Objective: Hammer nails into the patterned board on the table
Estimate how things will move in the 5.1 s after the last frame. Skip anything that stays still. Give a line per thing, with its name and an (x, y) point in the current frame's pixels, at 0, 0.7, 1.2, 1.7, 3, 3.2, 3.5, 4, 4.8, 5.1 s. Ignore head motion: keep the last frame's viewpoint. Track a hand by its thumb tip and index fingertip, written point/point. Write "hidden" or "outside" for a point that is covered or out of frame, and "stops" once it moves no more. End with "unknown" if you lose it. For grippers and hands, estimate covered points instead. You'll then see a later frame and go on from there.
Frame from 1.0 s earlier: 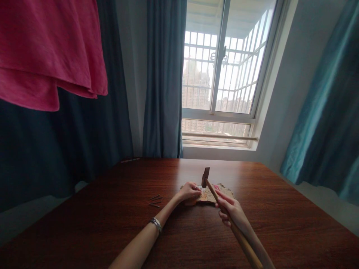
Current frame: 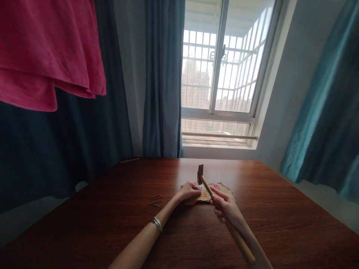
wooden-handled hammer: (215, 200) (214, 201) (217, 200) (229, 199) (251, 204) (251, 205) (252, 207) (253, 208) stops
left hand: (202, 193)/(199, 194) (202, 193)/(199, 195) (201, 193)/(199, 194) (198, 195)/(201, 192) (182, 183)/(189, 181) (182, 184)/(188, 182) (183, 182)/(188, 180) (159, 188)/(163, 188) (153, 197)/(152, 202) (154, 194)/(155, 198)
right hand: (212, 194)/(209, 186) (212, 196)/(209, 188) (216, 194)/(213, 186) (225, 197)/(227, 188) (252, 208)/(249, 202) (252, 209)/(249, 202) (252, 210)/(248, 202) (250, 205)/(247, 195) (229, 239)/(219, 235) (229, 238)/(219, 234)

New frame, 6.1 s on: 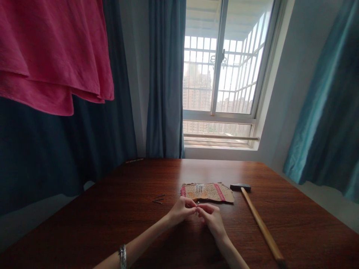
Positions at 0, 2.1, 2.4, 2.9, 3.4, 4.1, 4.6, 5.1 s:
small metal nail: (197, 205) (204, 189) stops
left hand: (198, 209)/(199, 211) (194, 193)/(201, 186) (195, 193)/(201, 184) (197, 193)/(201, 185) (201, 190)/(202, 189) stops
right hand: (198, 207)/(196, 208) (206, 186)/(203, 187) stops

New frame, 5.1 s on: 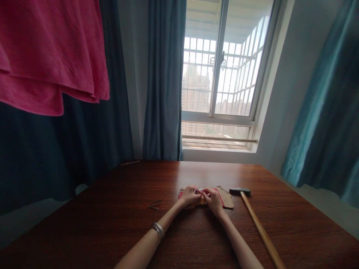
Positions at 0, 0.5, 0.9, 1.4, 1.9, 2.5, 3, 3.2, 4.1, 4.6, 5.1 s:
wooden-handled hammer: (251, 211) (251, 211) (251, 211) (251, 211) (251, 211) (251, 211) (251, 211) (250, 210) (220, 207) stops
right hand: (203, 192)/(201, 194) (203, 192)/(201, 195) (203, 192)/(202, 193) (205, 192)/(203, 192) (208, 197)/(205, 198) (210, 196)/(207, 192) (249, 208)/(253, 210) (249, 209)/(251, 214) (215, 197)/(219, 206) stops

